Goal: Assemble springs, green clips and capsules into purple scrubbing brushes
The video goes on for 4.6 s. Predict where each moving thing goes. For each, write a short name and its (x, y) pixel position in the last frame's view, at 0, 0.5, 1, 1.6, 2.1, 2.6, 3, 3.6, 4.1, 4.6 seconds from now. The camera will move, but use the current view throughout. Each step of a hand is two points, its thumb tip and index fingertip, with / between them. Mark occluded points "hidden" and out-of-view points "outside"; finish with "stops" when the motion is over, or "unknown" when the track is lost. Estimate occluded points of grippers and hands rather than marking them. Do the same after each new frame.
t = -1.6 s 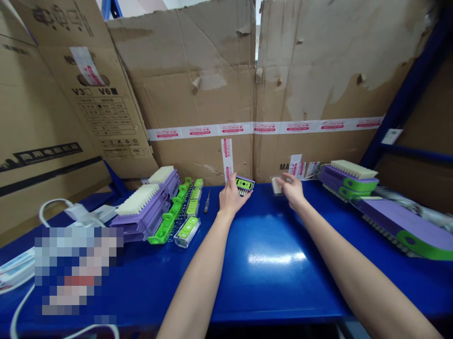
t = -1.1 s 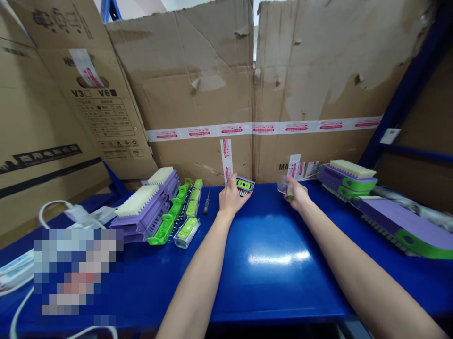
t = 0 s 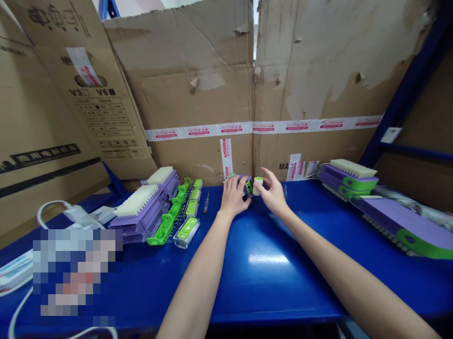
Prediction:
right hand: (256, 183)/(260, 168) (255, 183)/(261, 170) (258, 180)/(265, 169) (253, 185)/(253, 171) (255, 184)/(255, 169) (256, 184)/(254, 168) (257, 184)/(255, 167) (253, 184)/(256, 169) (256, 176)/(248, 181) (256, 179)/(252, 185)

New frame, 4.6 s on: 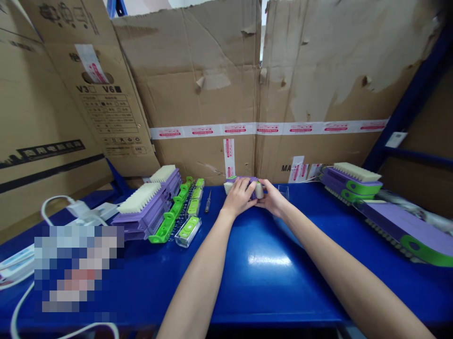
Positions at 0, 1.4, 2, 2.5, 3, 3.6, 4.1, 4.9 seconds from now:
purple scrubbing brush: (242, 186) (239, 185) (239, 184) (240, 184) (238, 187) (240, 187) (242, 186) (250, 192)
clear plastic capsule cover: (284, 193) (265, 190) (280, 192) (268, 192) (262, 193) (261, 191) (262, 189) (268, 191)
left hand: (255, 198)/(257, 183) (251, 194)/(250, 177) (251, 193)/(248, 175) (254, 196)/(249, 174) (254, 204)/(247, 176) (250, 199)/(253, 182) (251, 201)/(257, 182) (256, 201)/(250, 183)
right hand: (259, 180)/(254, 186) (271, 173)/(266, 175) (274, 197)/(284, 186) (263, 196)/(262, 175) (262, 192)/(264, 175) (257, 200)/(261, 180) (255, 198)/(262, 179) (263, 183)/(266, 176)

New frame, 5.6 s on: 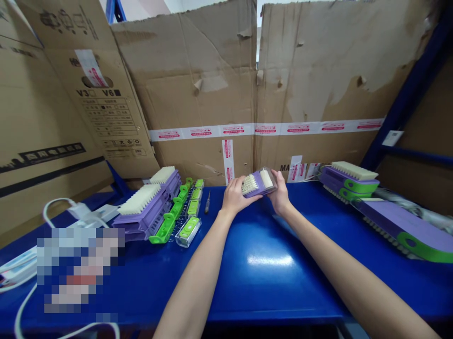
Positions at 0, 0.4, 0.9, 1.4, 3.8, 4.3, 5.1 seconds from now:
purple scrubbing brush: (256, 185) (254, 189) (255, 196) (261, 199) hidden (410, 207) (410, 207)
green and white capsule insert: (267, 178) (257, 168) hidden hidden hidden hidden hidden
clear plastic capsule cover: (269, 178) (257, 167) hidden hidden hidden hidden hidden
left hand: (260, 197)/(247, 178) (252, 179)/(257, 184) (249, 180)/(250, 188) (249, 181)/(249, 188) (236, 186)/(236, 187) (237, 190)/(236, 193) (241, 194)/(238, 198)
right hand: (279, 172)/(269, 169) (257, 181)/(267, 172) unknown

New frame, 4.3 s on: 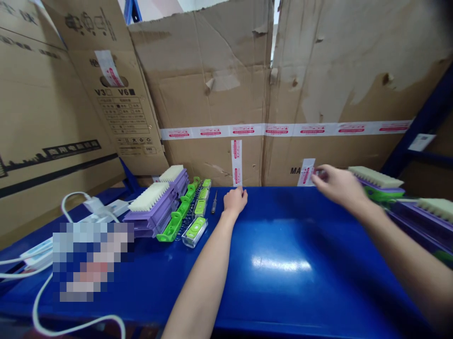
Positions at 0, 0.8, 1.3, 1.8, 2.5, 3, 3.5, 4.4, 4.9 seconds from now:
purple scrubbing brush: (173, 178) (173, 178) (173, 178) (173, 178) (173, 178) (176, 174) (178, 172) (176, 164) (205, 161)
left hand: (245, 191)/(243, 195) (248, 196)/(245, 199) (248, 197)/(245, 200) (248, 197)/(245, 200) (227, 167)/(220, 166) (187, 175)/(168, 165) (193, 171)/(175, 161) (189, 162)/(166, 156) (218, 160)/(200, 151)
right hand: (313, 178)/(317, 172) (265, 198)/(270, 201) stops

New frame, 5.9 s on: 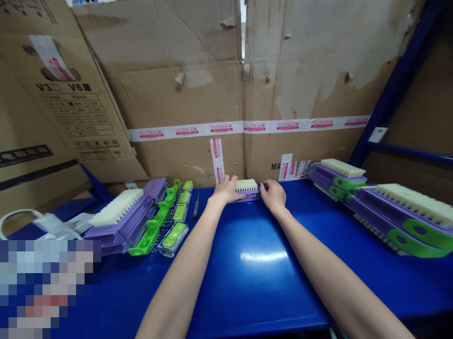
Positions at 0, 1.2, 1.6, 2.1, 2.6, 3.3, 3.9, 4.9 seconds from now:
green plastic clip: (144, 240) (151, 235) (149, 232) (185, 199) (242, 168) (267, 180) (259, 186) (251, 185)
left hand: (246, 197)/(238, 181) (145, 243)/(156, 232) (142, 243)/(155, 234) (177, 214)/(190, 211) (230, 181)/(240, 182) (251, 201)/(245, 180) (236, 202)/(230, 183) (240, 196)/(232, 179)
right hand: (263, 184)/(262, 185) (262, 186)/(260, 190) (261, 186)/(260, 189) (262, 186)/(260, 189) (254, 182)/(261, 168) (272, 176)/(270, 177) (263, 181)/(264, 180) (254, 184)/(256, 178)

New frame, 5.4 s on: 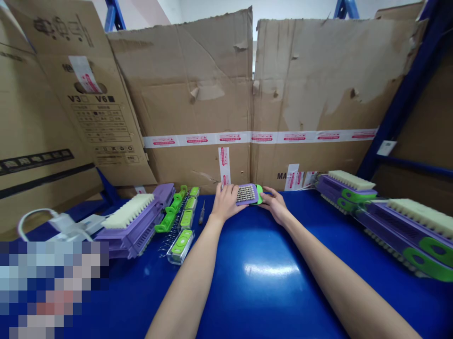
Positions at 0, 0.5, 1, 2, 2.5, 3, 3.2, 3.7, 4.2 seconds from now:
green plastic clip: (259, 195) (257, 195) (253, 198) (249, 193) (252, 194) (258, 206) (258, 204) (258, 203) hidden
left hand: (249, 205)/(240, 188) (250, 204)/(245, 186) (244, 206)/(247, 190) (242, 204)/(246, 188) (244, 206)/(246, 188) (246, 206)/(240, 186) (245, 205)/(238, 187) (243, 202)/(233, 187) (232, 194)/(230, 193)
right hand: (260, 193)/(263, 187) (258, 197)/(258, 188) (254, 198)/(257, 186) (250, 202)/(254, 183) (250, 198)/(256, 184) (265, 192)/(270, 184) (262, 193)/(267, 185) (255, 197)/(260, 186) (261, 194)/(264, 186)

